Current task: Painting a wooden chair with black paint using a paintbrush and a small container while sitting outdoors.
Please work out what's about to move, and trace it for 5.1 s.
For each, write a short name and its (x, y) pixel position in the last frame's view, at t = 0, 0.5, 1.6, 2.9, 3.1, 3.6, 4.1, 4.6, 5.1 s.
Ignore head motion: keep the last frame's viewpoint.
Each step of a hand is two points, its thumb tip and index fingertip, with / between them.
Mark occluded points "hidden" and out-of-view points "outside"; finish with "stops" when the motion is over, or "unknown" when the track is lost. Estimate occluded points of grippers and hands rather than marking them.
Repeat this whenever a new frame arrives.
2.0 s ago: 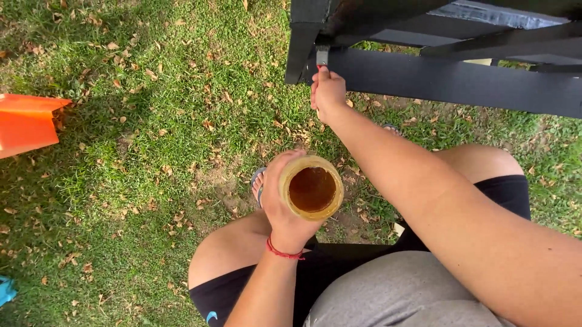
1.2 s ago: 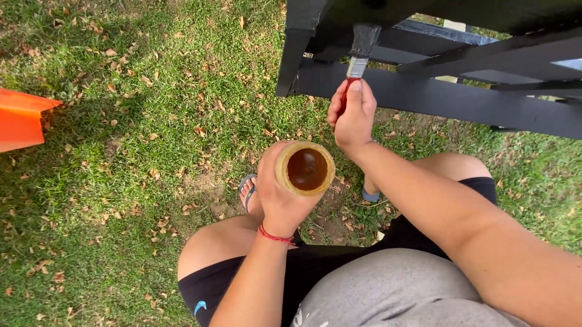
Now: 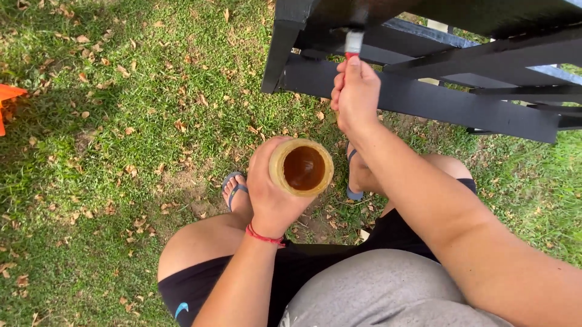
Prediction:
red-handled paintbrush: (351, 57) (356, 58) (378, 71) (355, 100) (352, 90) (366, 92) (336, 69) (349, 81) (345, 90)
right hand: (355, 61)/(337, 70) (360, 62)/(342, 73) (371, 76)/(367, 79) (355, 101)/(345, 107) (357, 89)/(342, 92) (370, 89)/(353, 103) (344, 67)/(328, 81) (356, 82)/(343, 91) (346, 95)/(334, 104)

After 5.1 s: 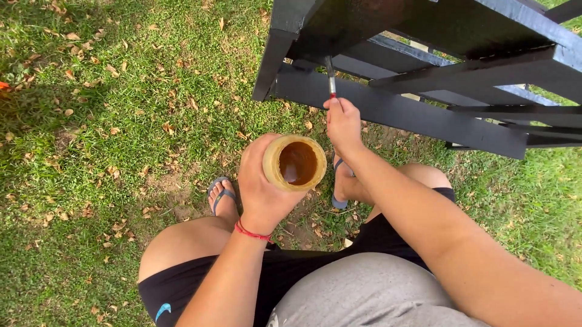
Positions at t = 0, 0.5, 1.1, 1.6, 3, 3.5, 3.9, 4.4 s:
red-handled paintbrush: (333, 95) (345, 89) (349, 92) (334, 74) (328, 80) (310, 81) (328, 75) (366, 62)
right hand: (334, 101)/(323, 108) (346, 95)/(335, 103) (350, 96)/(335, 103) (340, 75)/(321, 87) (331, 83)/(317, 95) (316, 82)/(302, 92) (334, 74)/(321, 82) (378, 63)/(350, 73)

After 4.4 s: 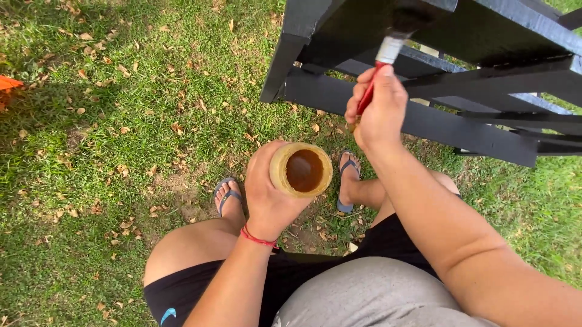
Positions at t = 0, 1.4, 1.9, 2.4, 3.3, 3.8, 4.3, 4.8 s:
red-handled paintbrush: (379, 70) (325, 79) (357, 70) (345, 84) (374, 67) (352, 91) (362, 95) (341, 64)
right hand: (391, 71)/(362, 80) (327, 81)/(313, 87) (352, 83)/(338, 76) (353, 89)/(333, 87) (381, 73)/(356, 81) (357, 101)/(339, 97) (368, 104)/(343, 101) (340, 70)/(325, 71)

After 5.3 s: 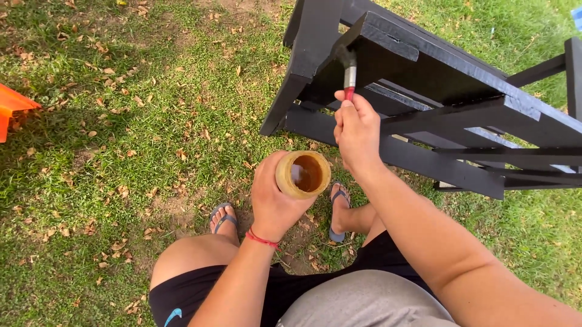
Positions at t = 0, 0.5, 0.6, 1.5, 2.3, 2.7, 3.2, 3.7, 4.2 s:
small jar of brown liquid: (303, 174) (302, 174) (302, 174) (301, 175) (302, 175) (316, 183) (329, 186) (326, 193) (328, 195)
red-handled paintbrush: (349, 92) (347, 90) (349, 97) (334, 101) (352, 166) (443, 199) (426, 197) (396, 181) (390, 179)
left hand: (320, 185)/(295, 155) (318, 183)/(295, 154) (318, 183)/(294, 154) (319, 185)/(295, 155) (319, 184)/(299, 154) (335, 196)/(314, 161) (343, 200)/(325, 167) (337, 203)/(319, 167) (341, 206)/(320, 168)
right hand: (345, 104)/(333, 98) (346, 100)/(334, 94) (347, 107)/(335, 101) (335, 109)/(321, 108) (355, 177)/(353, 161) (456, 230)/(445, 205) (441, 188)/(433, 179) (371, 178)/(372, 183) (364, 184)/(365, 188)

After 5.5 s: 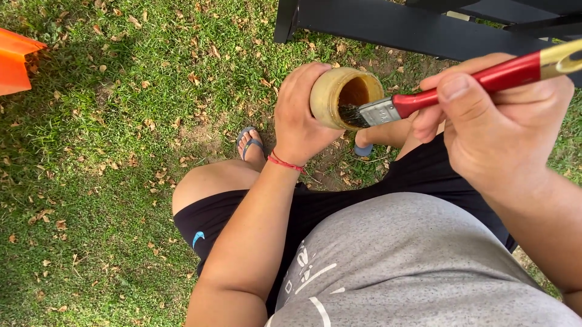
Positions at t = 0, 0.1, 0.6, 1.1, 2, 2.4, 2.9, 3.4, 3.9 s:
small jar of brown liquid: (346, 98) (346, 98) (345, 92) (347, 87) (346, 85) (321, 84) (313, 88) (309, 91) (309, 94)
red-handled paintbrush: (436, 95) (439, 91) (475, 84) (469, 120) (482, 81) (420, 62) (330, 22) (329, 33) (318, 13)
left hand: (356, 111)/(330, 70) (356, 110)/(329, 69) (362, 108)/(329, 67) (368, 100)/(339, 59) (363, 101)/(334, 60) (339, 97)/(310, 59) (334, 98)/(306, 60) (333, 101)/(301, 63) (332, 102)/(299, 64)
right hand: (445, 69)/(430, 82) (454, 60)/(437, 78) (521, 57)/(485, 67) (474, 136)/(460, 117) (495, 104)/(488, 81) (431, 75)/(424, 80) (337, 22)/(325, 28) (331, 36)/(322, 37) (320, 15)/(312, 19)

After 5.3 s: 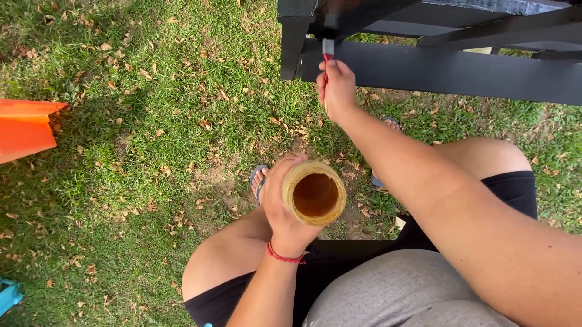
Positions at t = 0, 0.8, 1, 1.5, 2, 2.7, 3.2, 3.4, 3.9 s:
red-handled paintbrush: (327, 60) (325, 70) (326, 70) (354, 68) (342, 59) (352, 57) (349, 72) (365, 67) (358, 66)
right hand: (331, 63)/(321, 69) (329, 70)/(319, 78) (331, 70)/(321, 78) (344, 72)/(343, 82) (346, 58)/(336, 69) (357, 60)/(345, 71) (359, 74)/(346, 81) (368, 70)/(352, 76) (366, 70)/(348, 76)

